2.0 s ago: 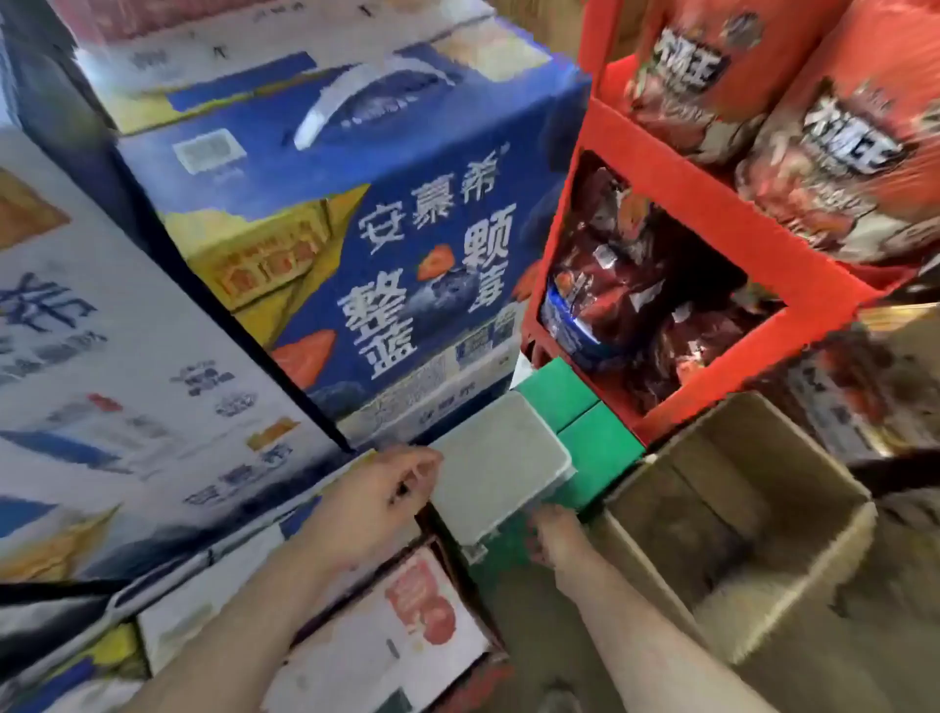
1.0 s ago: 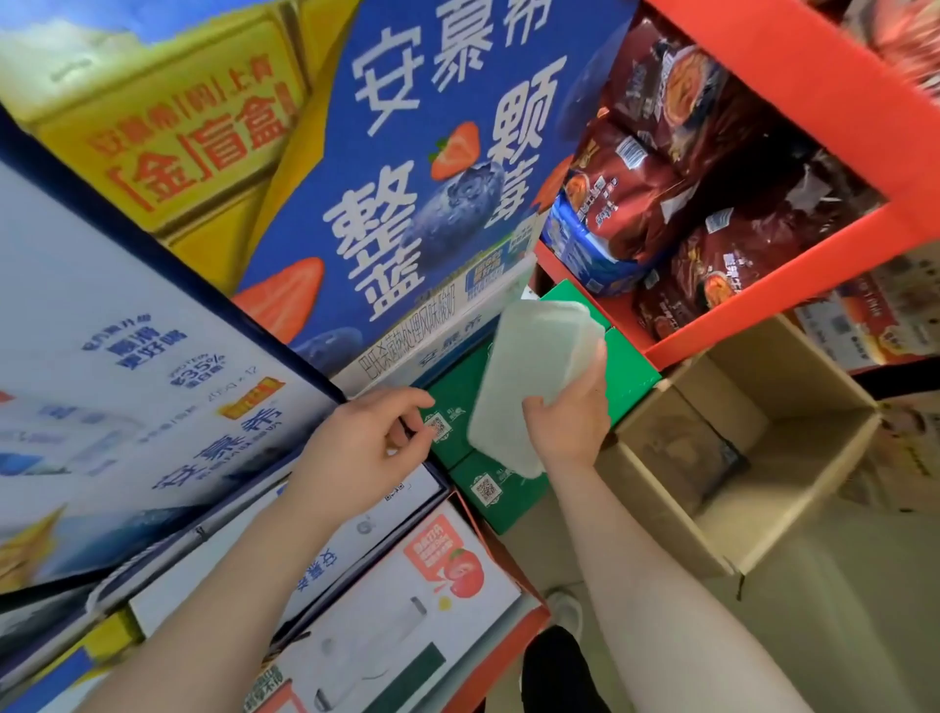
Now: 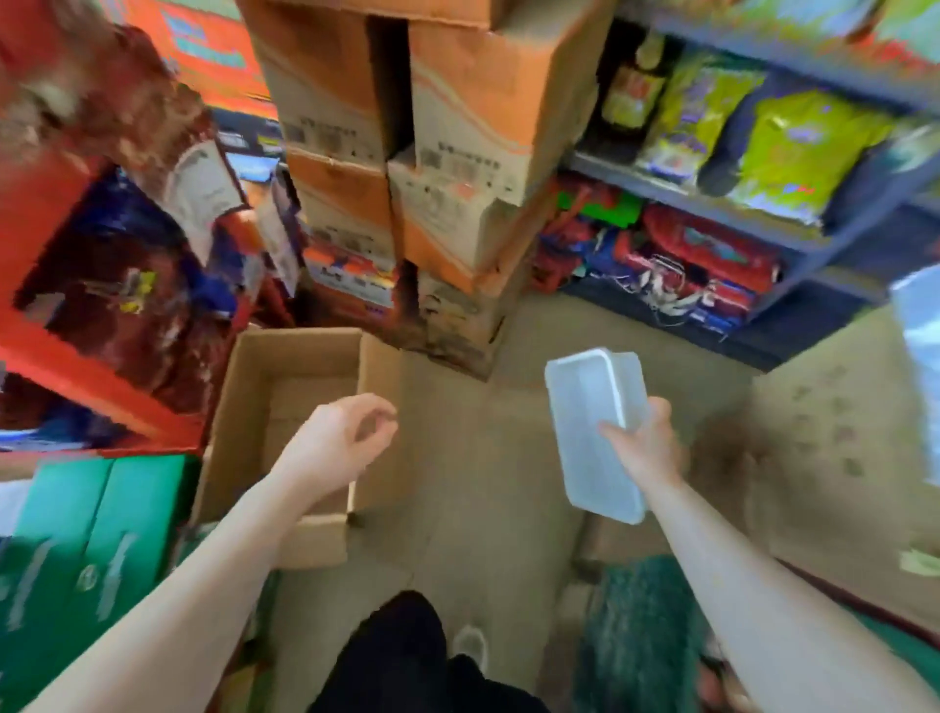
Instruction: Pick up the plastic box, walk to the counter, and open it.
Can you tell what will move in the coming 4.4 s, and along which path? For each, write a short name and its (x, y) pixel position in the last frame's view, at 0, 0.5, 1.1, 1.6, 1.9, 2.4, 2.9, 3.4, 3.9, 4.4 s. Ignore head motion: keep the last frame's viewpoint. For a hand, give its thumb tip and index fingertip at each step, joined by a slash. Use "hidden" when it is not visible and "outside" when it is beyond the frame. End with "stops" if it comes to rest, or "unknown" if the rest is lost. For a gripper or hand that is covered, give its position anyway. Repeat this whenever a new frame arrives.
white plastic box: (598, 432) (720, 234) (872, 204) outside outside outside outside outside outside outside
clear plastic lid: (587, 435) (710, 240) (861, 207) outside outside outside outside outside outside hidden
left hand: (394, 422)/(403, 412) (546, 246)/(546, 247) (771, 135)/(768, 140) outside/(938, 182) outside outside outside outside outside unknown
right hand: (601, 420)/(634, 411) (708, 264)/(737, 260) (858, 237)/(883, 252) outside outside outside outside outside outside unknown

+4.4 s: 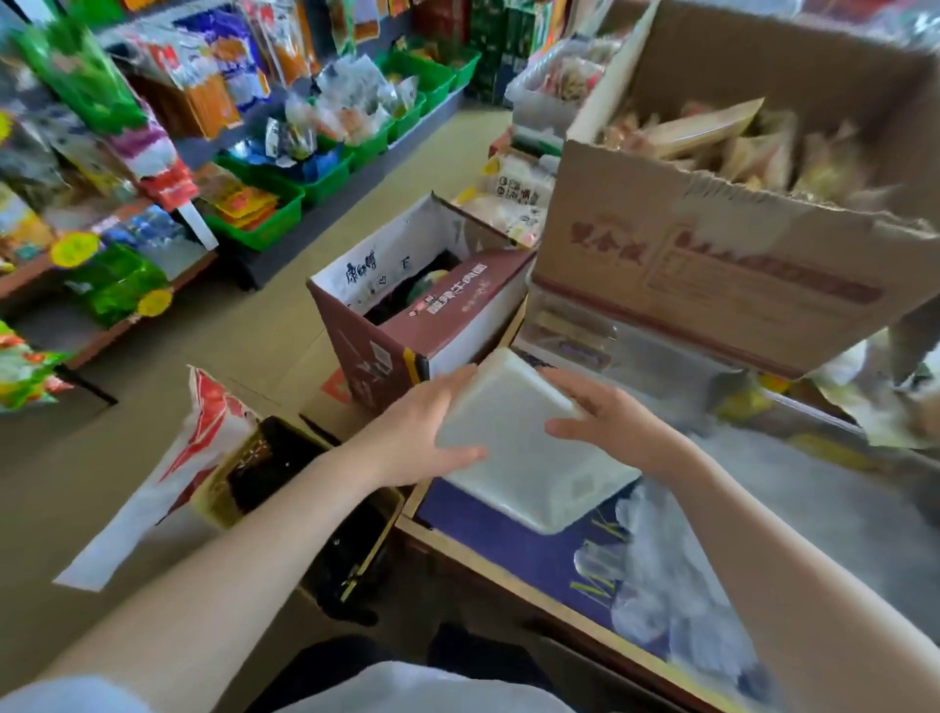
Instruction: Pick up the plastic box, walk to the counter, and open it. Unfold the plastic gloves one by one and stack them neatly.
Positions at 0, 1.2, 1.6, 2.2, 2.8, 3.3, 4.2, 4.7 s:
white plastic box: (532, 442) (515, 451) (502, 453) (452, 483) (513, 455) (575, 393) stops
clear plastic lid: (532, 445) (549, 448) (547, 453) (601, 420) (524, 373) stops
clear plastic glove: hidden hidden hidden hidden hidden hidden (747, 526) (826, 527)
left hand: (488, 445)/(488, 364) (538, 435)/(533, 369) (544, 391)/(518, 375) (416, 407)/(432, 394) (479, 370)/(471, 374) (559, 477)/(573, 448) (538, 463)/(562, 452) (709, 456)/(691, 412)
right hand: (538, 426)/(530, 375) (542, 388)/(530, 385) (528, 380)/(525, 385) (663, 375)/(649, 373) (629, 421)/(636, 406) (688, 592)/(717, 559) (753, 544)/(760, 557) (866, 510)/(866, 531)

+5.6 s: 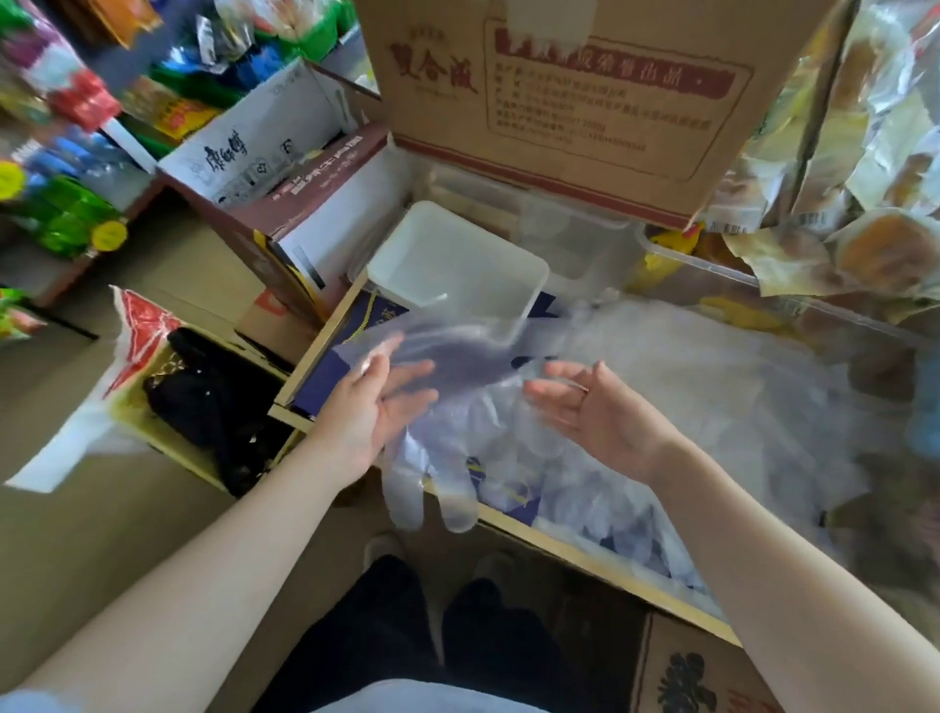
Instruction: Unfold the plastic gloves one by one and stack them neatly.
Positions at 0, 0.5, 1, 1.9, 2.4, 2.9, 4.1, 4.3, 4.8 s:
clear plastic glove: (448, 397) (374, 407) (382, 405) (387, 395) (378, 397) (382, 408) (367, 396) stops
clear plastic glove: hidden hidden hidden hidden hidden hidden (585, 366) (613, 394) (539, 406)
left hand: (383, 351)/(409, 334) (291, 354)/(318, 350) (334, 340)/(339, 330) (340, 462)/(375, 399) (336, 426)/(334, 423) (349, 358)/(346, 366) (548, 421)/(545, 343) (610, 374)/(539, 288) (492, 360)/(487, 338)
right hand: (580, 363)/(537, 372) (436, 411)/(435, 421) (456, 409)/(455, 431) (379, 472)/(421, 444) (401, 428)/(406, 449) (475, 379)/(482, 378) (615, 400)/(611, 412) (659, 382)/(617, 393) (574, 430)/(577, 411)

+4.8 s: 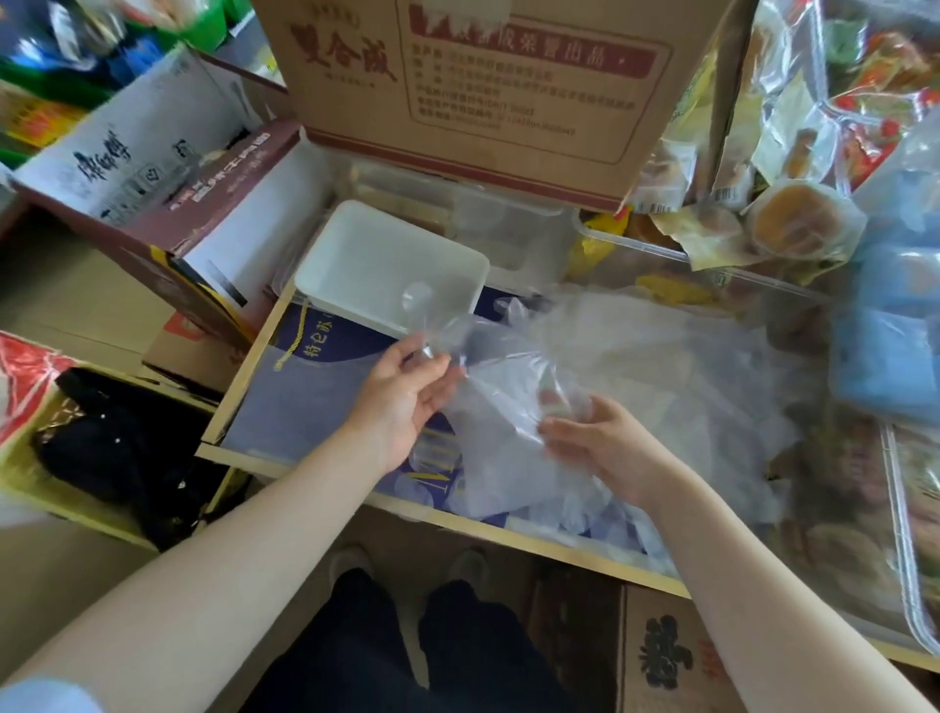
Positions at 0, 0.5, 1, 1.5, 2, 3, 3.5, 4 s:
clear plastic glove: (499, 404) (426, 378) (284, 378) (262, 353) (274, 405) (267, 405) (295, 404) (328, 402)
left hand: (445, 363)/(437, 340) (431, 495)/(421, 349) (317, 334)/(327, 359) (265, 296)/(307, 325) (272, 396)/(265, 403) (244, 391)/(239, 401) (308, 450)/(323, 423) (353, 416)/(360, 388)
right hand: (538, 424)/(537, 404) (483, 336)/(507, 302) (413, 382)/(412, 360) (319, 403)/(320, 414) (401, 440)/(386, 425) (381, 373)/(381, 375) (389, 378)/(390, 389) (576, 407)/(621, 391)

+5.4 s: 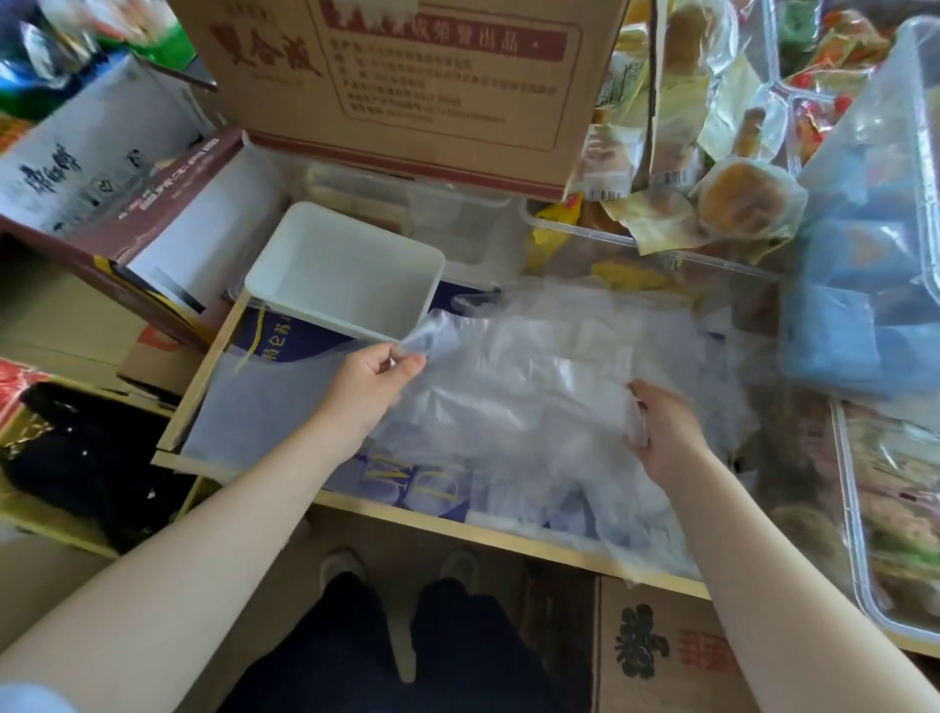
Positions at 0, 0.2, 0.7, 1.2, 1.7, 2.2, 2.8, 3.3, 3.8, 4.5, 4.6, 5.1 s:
clear plastic glove: (517, 390) (458, 380) (305, 413) (302, 433) (294, 417) (321, 414) (268, 399) (268, 399) (268, 399) hidden hidden hidden
clear plastic glove: hidden hidden hidden hidden hidden hidden (499, 363) (440, 385) (292, 424) (245, 428) (247, 432) (230, 427)
left hand: (420, 358)/(417, 369) (422, 369)/(415, 352) (242, 351)/(246, 314) (232, 412)/(244, 389) (234, 424)/(228, 396) (302, 464)/(296, 386) (483, 378)/(464, 345) (432, 365)/(442, 370) (352, 392)/(361, 396) (227, 399)/(234, 401) (220, 403)/(222, 415) (215, 395)/(224, 408)
right hand: (629, 384)/(616, 386) (618, 360)/(639, 345) (354, 364)/(376, 370) (353, 373)/(362, 353) (304, 452)/(327, 395) (406, 412)/(421, 381) (563, 360)/(561, 366) (516, 391)/(484, 394) (376, 385)/(391, 318) (358, 390)/(356, 405) (359, 405)/(369, 412) (265, 460)/(298, 422)

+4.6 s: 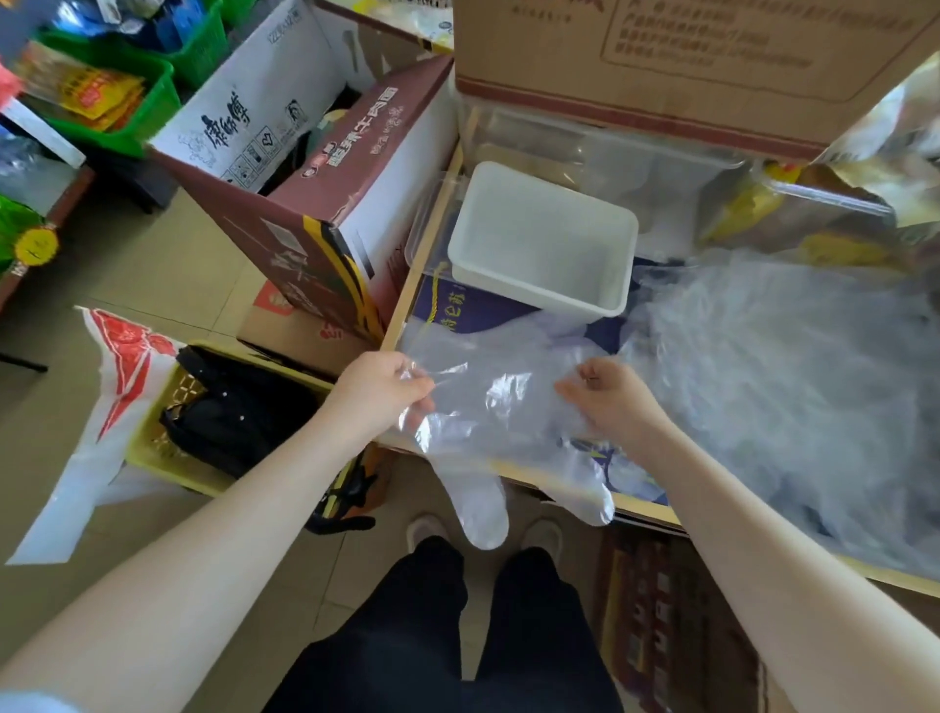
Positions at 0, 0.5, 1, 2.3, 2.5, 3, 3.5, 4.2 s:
clear plastic glove: (496, 409) (461, 400) (475, 386) (475, 375) (474, 370) (513, 370) stops
left hand: (426, 375)/(428, 387) (410, 366)/(415, 379) (448, 373)/(464, 387) (443, 457)/(441, 397) (450, 460)/(445, 384) (503, 402)/(494, 361) (713, 350)/(679, 310) (704, 338)/(722, 337)
right hand: (557, 380)/(568, 389) (467, 435)/(481, 395) (521, 364)/(510, 295) (535, 348)/(550, 319) (459, 419)/(472, 364) (673, 355)/(683, 345) (747, 370)/(754, 382) (777, 346)/(823, 314)

